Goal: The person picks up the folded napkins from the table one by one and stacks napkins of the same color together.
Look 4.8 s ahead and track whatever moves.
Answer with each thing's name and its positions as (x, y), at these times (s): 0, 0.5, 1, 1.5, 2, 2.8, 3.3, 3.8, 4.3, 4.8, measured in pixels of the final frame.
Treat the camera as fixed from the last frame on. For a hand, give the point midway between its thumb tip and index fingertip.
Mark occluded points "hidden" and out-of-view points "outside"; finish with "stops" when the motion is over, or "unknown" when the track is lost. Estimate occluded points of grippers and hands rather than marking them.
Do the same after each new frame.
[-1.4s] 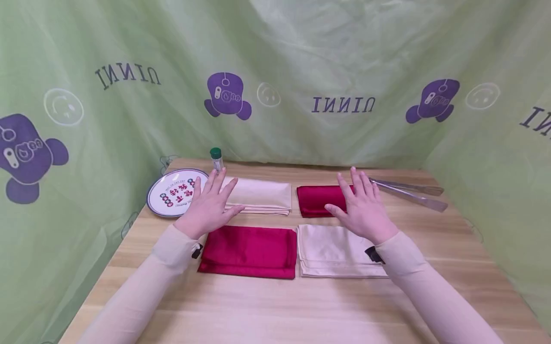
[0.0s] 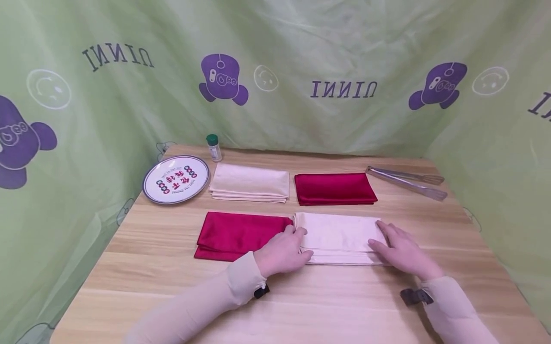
folded cream satin napkin: (343, 238) (343, 238) (340, 237) (342, 235) (346, 237) (344, 238) (334, 227) (289, 202) (254, 180) (248, 178)
left hand: (308, 244) (303, 245) (309, 242) (314, 236) (315, 227) (306, 225) (293, 214) (250, 188) (218, 167) (210, 165)
right hand: (375, 232) (367, 232) (367, 231) (376, 224) (378, 227) (378, 226) (372, 216) (328, 193) (291, 172) (284, 172)

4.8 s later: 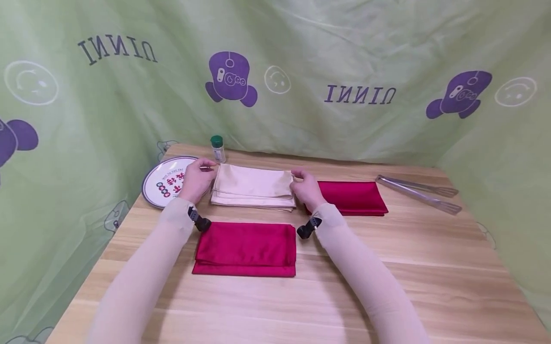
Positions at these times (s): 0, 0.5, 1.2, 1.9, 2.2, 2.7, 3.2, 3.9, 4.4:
folded red satin napkin: (245, 249) (245, 249) (245, 249) (248, 243) (248, 244) (250, 247) (255, 240) (289, 223) (325, 203)
left hand: (215, 169) (209, 192) (211, 239) (214, 232) (211, 234) (209, 237) (211, 231) (245, 215) (281, 194)
right hand: (293, 178) (300, 188) (287, 248) (278, 240) (284, 240) (287, 240) (297, 233) (328, 215) (359, 194)

